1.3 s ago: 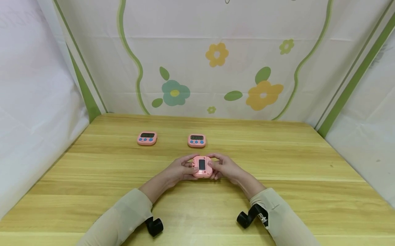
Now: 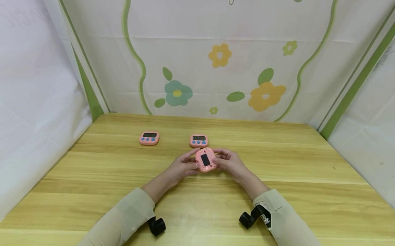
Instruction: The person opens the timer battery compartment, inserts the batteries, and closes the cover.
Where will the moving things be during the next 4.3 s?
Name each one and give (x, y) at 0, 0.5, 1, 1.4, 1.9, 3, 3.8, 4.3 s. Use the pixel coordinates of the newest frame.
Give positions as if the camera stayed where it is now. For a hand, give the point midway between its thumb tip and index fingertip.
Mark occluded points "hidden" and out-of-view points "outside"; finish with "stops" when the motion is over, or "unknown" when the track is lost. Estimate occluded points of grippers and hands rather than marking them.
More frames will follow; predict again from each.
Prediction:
pink digital timer: (206, 160) (206, 161) (206, 165) (206, 163) (208, 163) (210, 160) (237, 143) (243, 142)
right hand: (212, 157) (210, 157) (206, 163) (206, 163) (207, 164) (214, 161) (241, 145) (248, 143)

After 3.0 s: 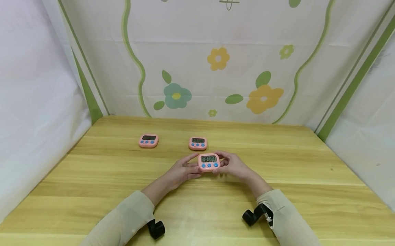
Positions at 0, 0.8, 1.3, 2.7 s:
pink digital timer: (209, 162) (236, 145) (241, 144) (242, 145)
right hand: (213, 162) (239, 147) (246, 144) (249, 145)

